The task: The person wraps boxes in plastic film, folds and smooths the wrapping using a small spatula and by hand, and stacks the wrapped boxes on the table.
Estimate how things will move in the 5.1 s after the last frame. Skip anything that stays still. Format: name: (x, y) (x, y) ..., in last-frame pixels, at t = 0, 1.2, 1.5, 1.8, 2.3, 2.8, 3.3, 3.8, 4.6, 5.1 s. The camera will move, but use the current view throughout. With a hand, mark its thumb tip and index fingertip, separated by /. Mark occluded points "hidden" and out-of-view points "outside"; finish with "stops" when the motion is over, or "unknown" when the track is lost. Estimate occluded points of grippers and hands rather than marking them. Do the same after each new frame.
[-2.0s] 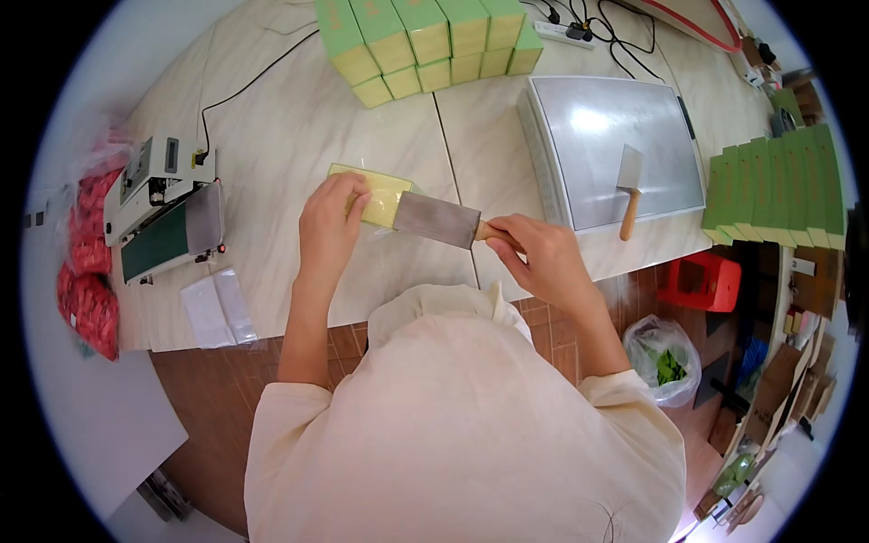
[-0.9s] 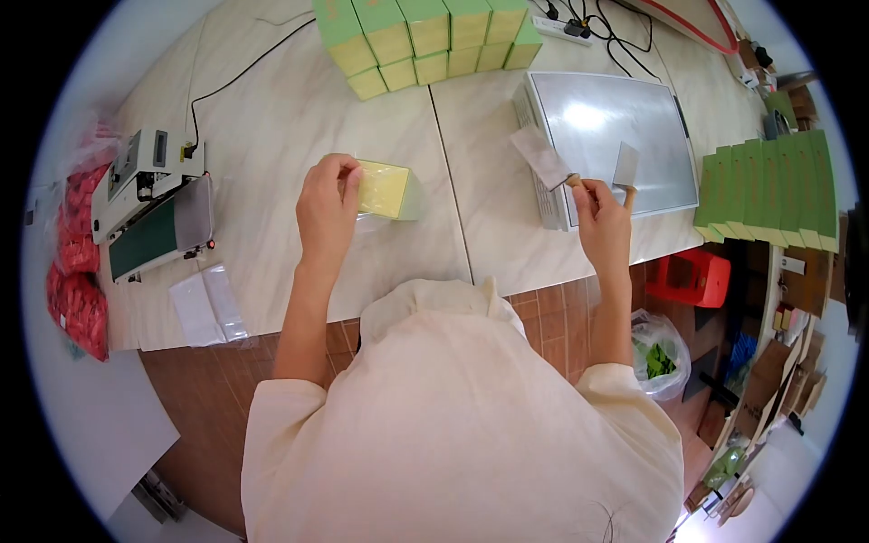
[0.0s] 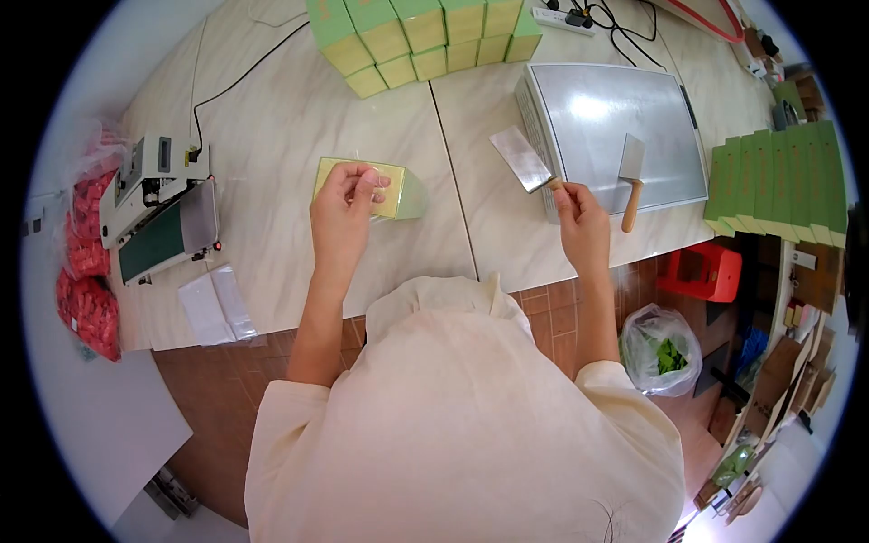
metal spatula with wooden handle: (534, 171) (443, 207) (426, 200) (415, 187) (426, 190) (412, 166) (368, 200) (368, 206) (448, 213) (377, 222)
left hand: (377, 172)/(374, 173) (347, 189)/(346, 175) (349, 188)/(348, 182) (351, 190)/(352, 182) (346, 195)/(348, 191) (325, 210)/(329, 200) (337, 223)/(331, 191) (350, 209)/(349, 205) (351, 192)/(344, 195) (309, 177)/(329, 153)
right hand: (560, 191)/(562, 190) (484, 217)/(485, 209) (467, 210)/(470, 204) (456, 194)/(463, 188) (469, 199)/(472, 188) (451, 183)/(457, 172) (408, 210)/(410, 196) (405, 217)/(408, 205) (485, 232)/(486, 216) (417, 231)/(418, 217)

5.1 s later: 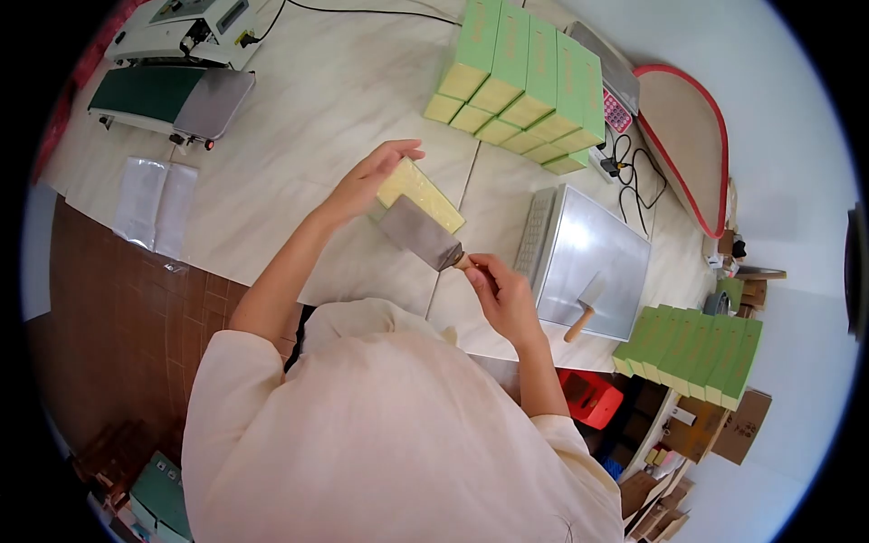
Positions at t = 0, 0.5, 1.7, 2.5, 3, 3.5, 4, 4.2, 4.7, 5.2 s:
green and yellow box in plastic film: (418, 202) (422, 208) (428, 213) (426, 211) (423, 210) (420, 209) (417, 205) (422, 214) (390, 196) (416, 215)
metal spatula with wooden handle: (434, 243) (466, 260) (441, 229) (442, 216) (452, 224) (573, 264) (575, 271) stops
left hand: (405, 165)/(421, 155) (373, 149)/(418, 155) (373, 142)/(405, 151) (373, 143)/(400, 151) (375, 143)/(402, 148) (357, 175)/(363, 166) (356, 224)/(358, 218) (352, 221)/(361, 227) (323, 164)/(363, 161) (385, 173)/(393, 141)
right hand: (469, 272)/(471, 261) (491, 293)/(492, 277) (463, 264)/(469, 245) (463, 250)/(472, 237) (479, 256)/(483, 251) (576, 277)/(567, 283) (412, 208)/(445, 174) (386, 217)/(405, 173) (412, 275)/(447, 234) (422, 237)/(469, 202)

